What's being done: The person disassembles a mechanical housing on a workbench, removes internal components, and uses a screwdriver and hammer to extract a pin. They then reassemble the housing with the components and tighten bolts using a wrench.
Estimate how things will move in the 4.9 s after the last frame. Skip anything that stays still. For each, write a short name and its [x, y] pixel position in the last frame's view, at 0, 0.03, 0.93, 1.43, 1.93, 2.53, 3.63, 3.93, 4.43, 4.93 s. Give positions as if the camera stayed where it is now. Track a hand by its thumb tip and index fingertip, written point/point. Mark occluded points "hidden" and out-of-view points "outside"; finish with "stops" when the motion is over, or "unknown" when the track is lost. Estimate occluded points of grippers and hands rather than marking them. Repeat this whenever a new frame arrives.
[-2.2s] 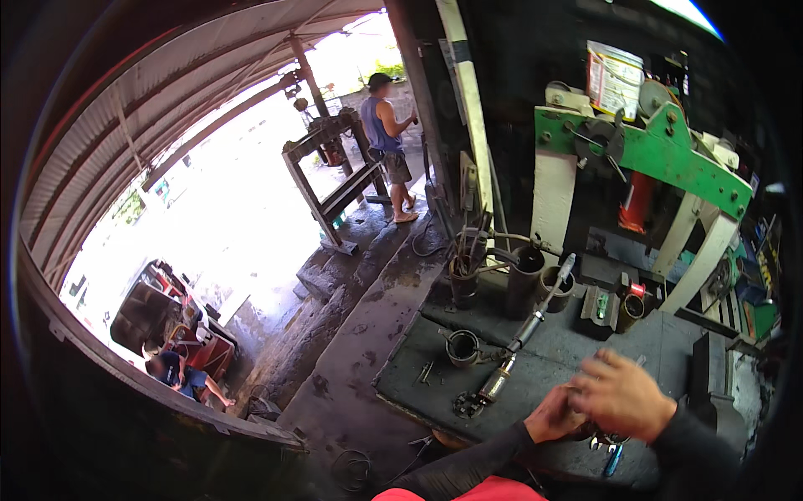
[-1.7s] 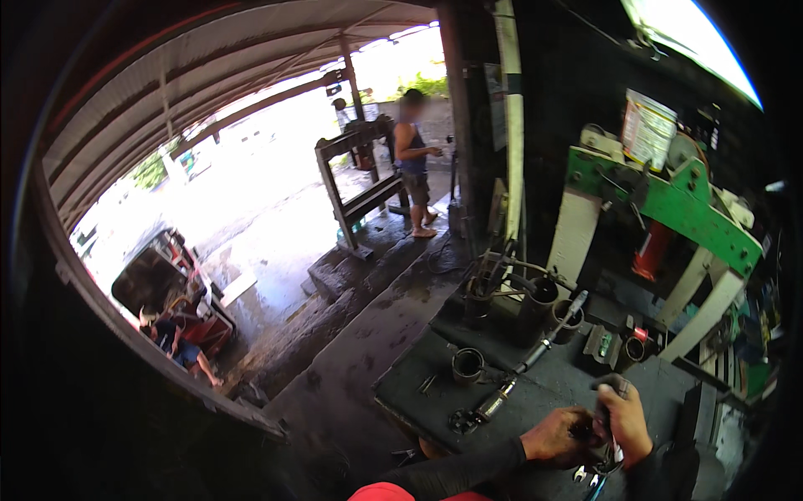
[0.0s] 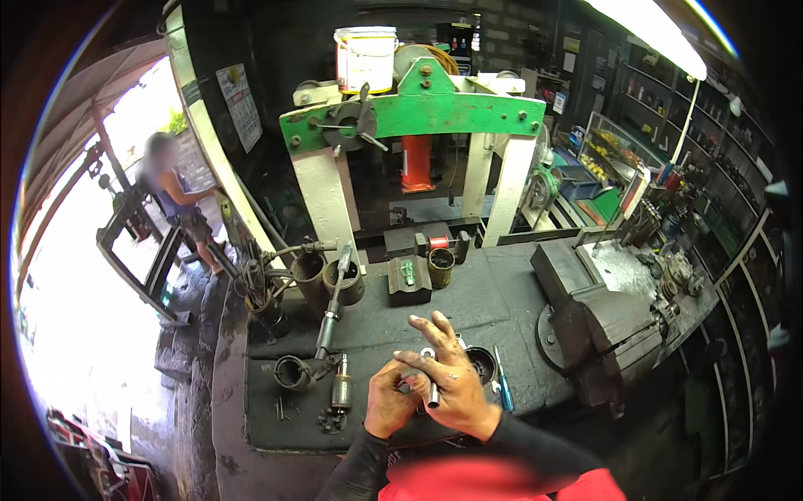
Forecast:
Y-shaped socket wrench: [430, 372] [432, 369] [425, 363] [525, 321] [520, 349] stops
left hand: [417, 386]/[417, 368] [420, 384]/[418, 364] [417, 381]/[414, 365] [425, 380]/[422, 367] [427, 383]/[425, 368] [430, 382]/[418, 371] [436, 382]/[423, 374] [439, 380]/[425, 372] [442, 375]/[439, 363] [398, 378]/[390, 369]
right hand: [405, 379]/[393, 352] [398, 380]/[393, 348] [423, 387]/[428, 383] [506, 327]/[516, 330] [444, 395]/[441, 346] [436, 396]/[431, 349] [439, 398]/[434, 349] [450, 394]/[440, 350] [452, 393]/[450, 345] [455, 394]/[449, 343]

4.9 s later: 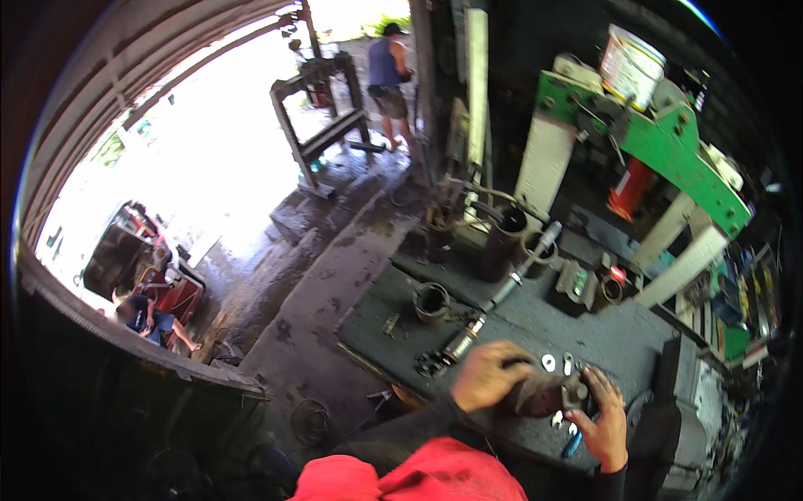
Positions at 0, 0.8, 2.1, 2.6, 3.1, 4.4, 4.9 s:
starter motor housing: [562, 396] [564, 394] [546, 385] [548, 385] [548, 387] [564, 398] [562, 396]
metal solenoid end cover: [575, 392] [579, 392] [546, 372] [547, 371] [547, 373] [569, 391] [570, 389]
left hand: [526, 373]/[524, 360] [492, 367]/[498, 363] outside outside outside [437, 429]/[391, 372] [458, 451]/[386, 364]
right hand: [562, 418]/[587, 371] [564, 421]/[589, 372] [535, 405]/[564, 358] [537, 403]/[566, 355] [537, 403]/[564, 355] [557, 418]/[582, 369] [558, 419]/[582, 370]

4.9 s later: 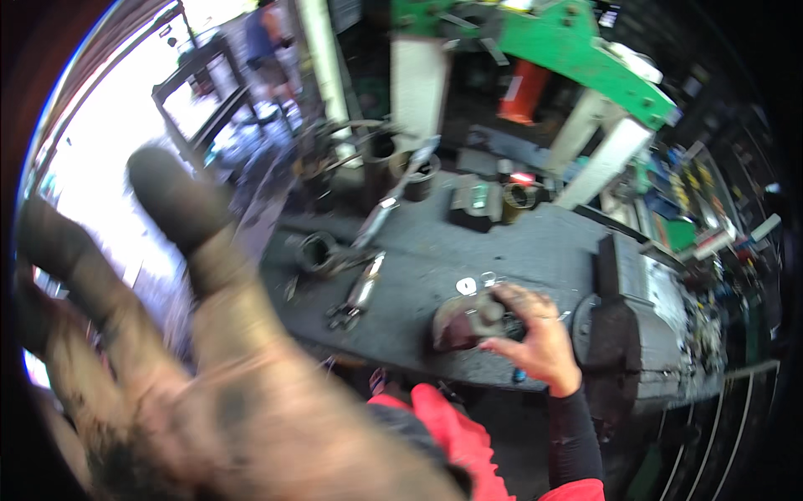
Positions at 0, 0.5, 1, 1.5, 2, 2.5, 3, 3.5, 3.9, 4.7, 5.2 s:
metal solenoid end cover: [488, 313] [489, 312] [490, 310] [547, 326] [531, 326] hidden hidden hidden hidden hidden hidden
solenoid plunger with copper disc: hidden hidden hidden [482, 311] [476, 312] [454, 268] [416, 277] [305, 321] [282, 348] [325, 358] [402, 356]
small thin coil spring: hidden hidden hidden hidden hidden hidden [445, 301] [368, 339] [328, 319] hidden hidden
left hand: [334, 421]/[237, 337] outside/[130, 339] [415, 304]/[403, 221] [431, 297]/[434, 270] [480, 327]/[489, 299] [470, 270]/[468, 250] [383, 254]/[411, 252] [270, 308]/[303, 303] [241, 337]/[276, 329] [295, 328]/[320, 329] [372, 342]/[380, 336]
right hand: [484, 348]/[497, 289] [491, 347]/[504, 289] [484, 346]/[507, 286] [527, 330]/[548, 321] [541, 334]/[552, 324] [515, 339]/[528, 316] [478, 314]/[491, 298] [373, 330]/[374, 322] [327, 306]/[333, 305] [330, 350]/[321, 321] [407, 340]/[395, 331]

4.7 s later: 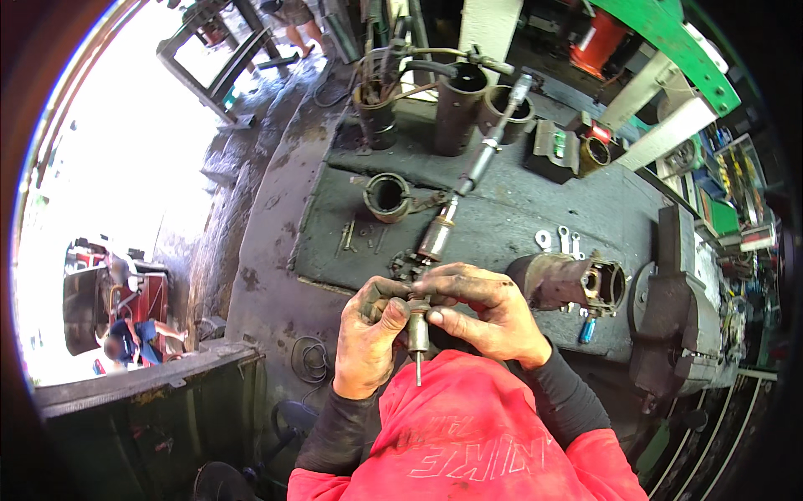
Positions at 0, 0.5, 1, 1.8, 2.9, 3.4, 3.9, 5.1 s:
solenoid plunger with copper disc: [418, 328] [511, 323] [536, 338] [528, 331] [532, 329] [546, 327] [549, 331] [317, 227]
left hand: [392, 297]/[410, 292] [485, 311]/[485, 301] [519, 321]/[512, 301] [508, 311]/[511, 297] [518, 342]/[520, 300] [527, 344]/[525, 313] [529, 346]/[525, 316] [323, 231]/[316, 230]
right hand: [433, 322]/[420, 286] [520, 307]/[499, 294] [543, 325]/[532, 307] [541, 327]/[532, 306] [530, 350]/[540, 307] [538, 342]/[561, 307] [538, 348]/[559, 311] [528, 349]/[530, 329]

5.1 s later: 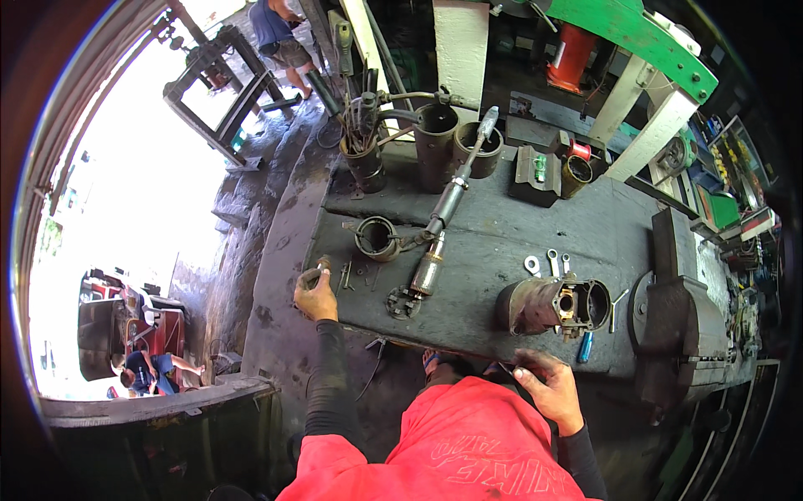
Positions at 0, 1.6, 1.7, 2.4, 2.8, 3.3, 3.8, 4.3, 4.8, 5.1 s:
starter motor housing: [567, 306] [560, 315] [562, 312] [569, 304] [570, 298] [568, 297] [569, 302] [538, 264] [497, 299] [485, 310]
solenoid plunger with copper disc: [319, 268] [335, 273] stops
wide steel pipe sleeve: [516, 307] [516, 307] [516, 307] [516, 307] [516, 307] [516, 307] [516, 307] [516, 307] [523, 297] [540, 284]
left hand: [325, 272]/[319, 271] [545, 345]/[539, 291] [545, 339]/[541, 283] [548, 333]/[546, 283] [550, 329]/[552, 284] [548, 327]/[550, 281] [561, 325]/[553, 289] [527, 272]/[526, 256] [457, 270]/[491, 271] [449, 292]/[478, 291]
right hand: [517, 372]/[519, 353] [600, 350]/[598, 341] [599, 346]/[597, 338] [590, 352]/[588, 343] [586, 349]/[584, 341] [562, 357]/[561, 350] [589, 346]/[586, 338] [540, 331]/[545, 319] [537, 308]/[544, 296] [551, 293]/[558, 284]

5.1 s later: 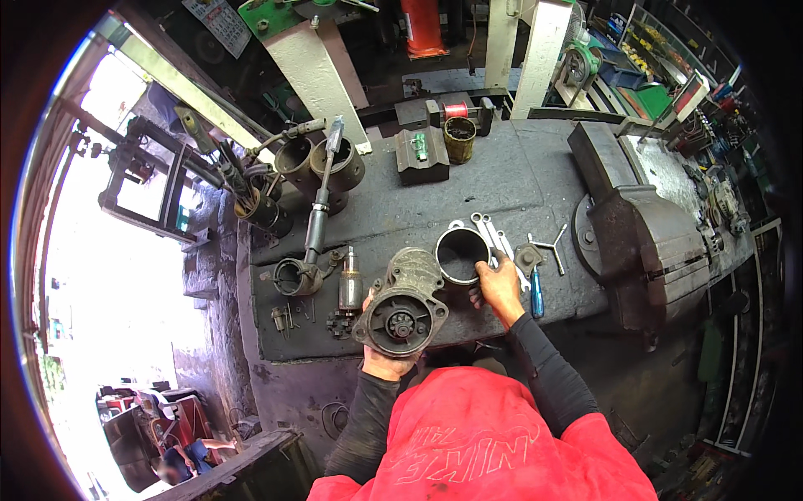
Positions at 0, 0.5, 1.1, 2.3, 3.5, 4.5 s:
Y-shaped socket wrench: [553, 245] [553, 245] [553, 248] [424, 267] [433, 267] [426, 264]
starter motor housing: [403, 307] [420, 309] [425, 315] [439, 302] stops
wide steel pipe sleeve: [462, 258] [474, 231] stops
left hand: [369, 301]/[394, 291] [401, 315]/[418, 311] [397, 308]/[422, 318] [417, 264]/[424, 270] stops
right hand: [477, 262]/[486, 249] [489, 237]/[507, 231] [555, 276]/[556, 264] [443, 284]/[452, 276] [466, 268]/[455, 257] [442, 287]/[454, 275]

